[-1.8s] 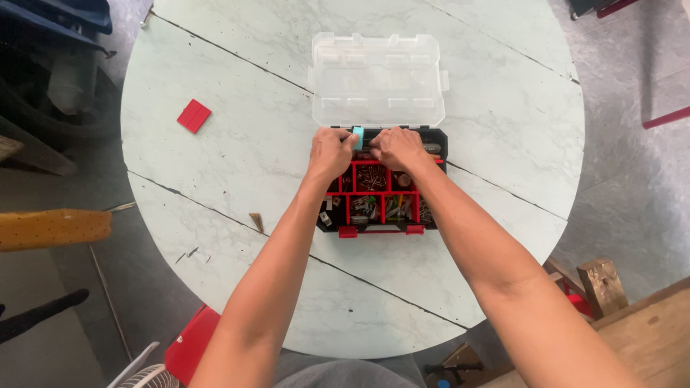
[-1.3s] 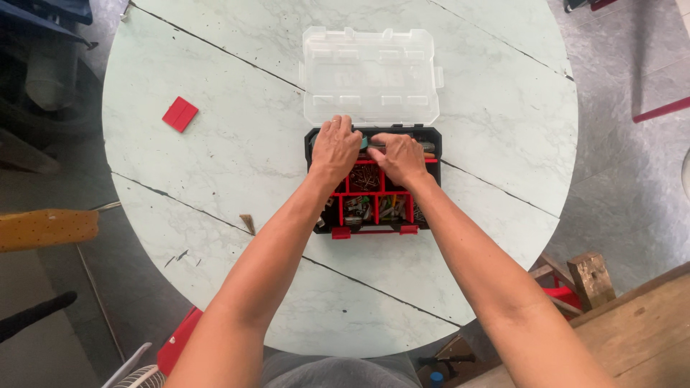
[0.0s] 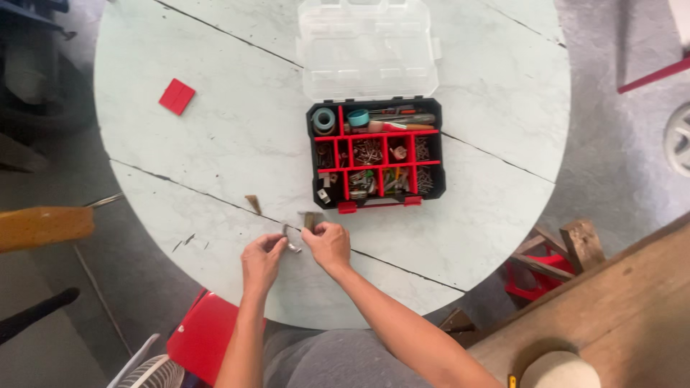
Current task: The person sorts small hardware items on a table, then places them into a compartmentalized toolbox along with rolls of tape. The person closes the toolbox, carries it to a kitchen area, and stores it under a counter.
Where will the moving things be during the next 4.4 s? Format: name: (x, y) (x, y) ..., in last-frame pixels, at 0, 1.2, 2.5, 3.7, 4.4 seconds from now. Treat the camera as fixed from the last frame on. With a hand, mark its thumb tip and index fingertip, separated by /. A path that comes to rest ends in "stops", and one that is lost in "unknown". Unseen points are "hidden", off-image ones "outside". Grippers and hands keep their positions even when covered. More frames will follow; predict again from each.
brass cylindrical latch: (312, 221) (368, 152) (363, 149) stops
bent silver metal piece: (289, 239) (286, 230) (339, 209) (388, 117) hidden
red square plastic divider: (177, 96) (177, 96) (177, 96) (177, 96) (207, 119)
left hand: (284, 239)/(281, 236) (287, 235)/(283, 236) (336, 207)/(332, 206) (228, 159)/(208, 158) (216, 128)/(195, 121)
right hand: (303, 230)/(315, 234) (373, 157)/(378, 150) (350, 228)/(348, 230) (399, 124)/(409, 118) (435, 230)/(443, 229)

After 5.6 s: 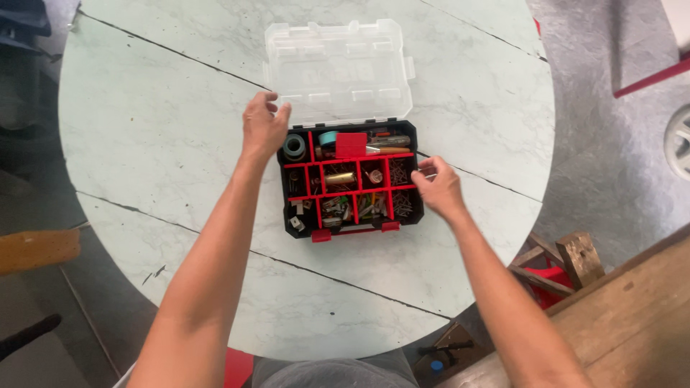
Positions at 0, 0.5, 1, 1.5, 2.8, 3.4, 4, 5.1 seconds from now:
black and red toolbox with clear lid: (350, 179) (347, 178) (344, 183) (346, 181) (345, 188) (342, 188) (341, 220) (348, 264)
left hand: (289, 104)/(278, 95) (272, 109)/(272, 103) (243, 102)/(259, 110) (297, 208)/(284, 191) (328, 241)/(322, 237) (329, 242)/(320, 235) (318, 275)/(303, 263) (282, 323)/(278, 310)
right hand: (415, 170)/(422, 165) (413, 81)/(402, 90) (455, 78)/(408, 97) (431, 116)/(428, 107) (428, 151)/(423, 148) (428, 156)/(428, 158) (442, 191)/(440, 192) (463, 250)/(454, 236)

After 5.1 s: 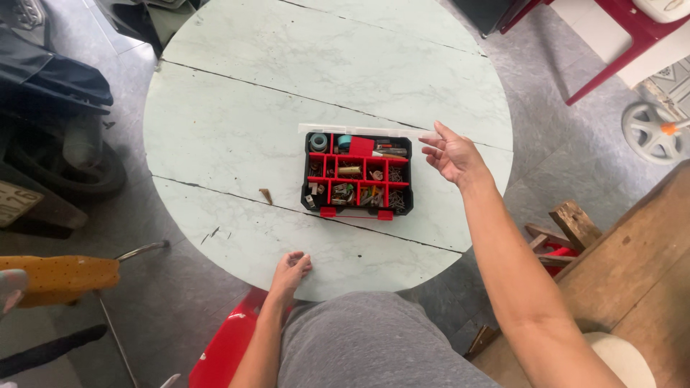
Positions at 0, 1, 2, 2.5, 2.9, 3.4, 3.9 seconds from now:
black and red toolbox with clear lid: (357, 172) (355, 166) (353, 168) (353, 156) stops
left hand: (307, 255)/(303, 253) (306, 249)/(303, 248) (305, 194)/(287, 189) (311, 183)/(293, 172) (309, 166)/(297, 157) (306, 158)/(304, 156) (307, 152)/(304, 154)
right hand: (436, 122)/(433, 132) (439, 121)/(425, 135) (401, 200)/(413, 194) (403, 176)/(416, 169) (400, 170)/(417, 159) (399, 169)/(414, 158) (402, 150)/(410, 149)

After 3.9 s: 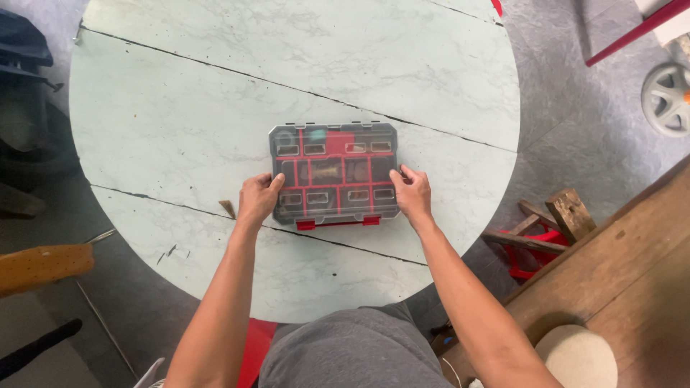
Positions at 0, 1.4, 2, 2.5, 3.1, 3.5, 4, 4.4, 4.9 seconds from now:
black and red toolbox with clear lid: (334, 174) (334, 176) (331, 152) (328, 153) (330, 156) (331, 159) (337, 188) (344, 234) (359, 231)
red square plastic divider: (339, 142) (339, 142) (339, 142) (339, 142) (339, 142) (339, 142) (336, 157) (351, 202) (369, 189)
left hand: (280, 180)/(277, 178) (280, 217)/(277, 215) (293, 188)/(305, 202) (293, 190)/(305, 203) (294, 192)/(304, 207) (266, 177)/(251, 182) (291, 199)/(298, 202) (291, 244)/(293, 243) (277, 251)/(286, 235)
right hand: (391, 174)/(401, 169) (390, 206)/(392, 212) (374, 183)/(362, 202) (370, 185)/(362, 204) (370, 186)/(362, 206) (399, 175)/(396, 181) (387, 191)/(380, 200) (398, 249)/(391, 243) (432, 262)/(422, 239)

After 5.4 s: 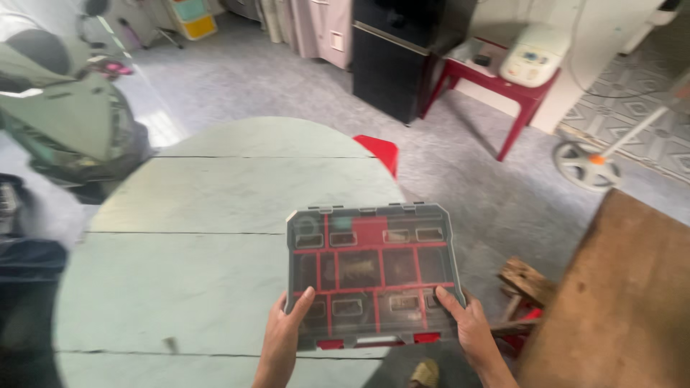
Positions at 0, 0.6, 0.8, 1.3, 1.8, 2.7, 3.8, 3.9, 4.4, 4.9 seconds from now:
black and red toolbox with clear lid: (372, 275) (520, 164) (554, 147) outside outside outside outside outside outside outside
red square plastic divider: (370, 231) (567, 72) (608, 48) outside outside outside outside outside outside outside
left hand: (310, 291)/(314, 290) (458, 148)/(449, 160) (484, 128)/(478, 140) outside/(623, 21) outside outside outside outside outside outside
right hand: (446, 293)/(436, 285) (603, 196)/(598, 203) (612, 196)/(626, 193) outside outside outside outside outside outside outside

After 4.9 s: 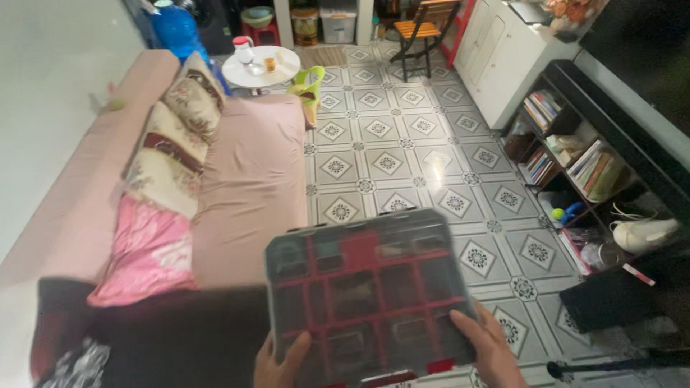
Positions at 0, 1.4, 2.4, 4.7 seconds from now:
black and red toolbox with clear lid: (370, 300) (410, 304) (456, 240) (431, 157)
red square plastic divider: (359, 251) (388, 254) (438, 214) hidden
left hand: (303, 340)/(297, 321) (357, 354)/(349, 335) (415, 269)/(406, 273) (409, 251)/(406, 254)
right hand: (461, 321)/(457, 300) (498, 308)/(482, 298) (515, 243)/(503, 245) (502, 253)/(499, 256)

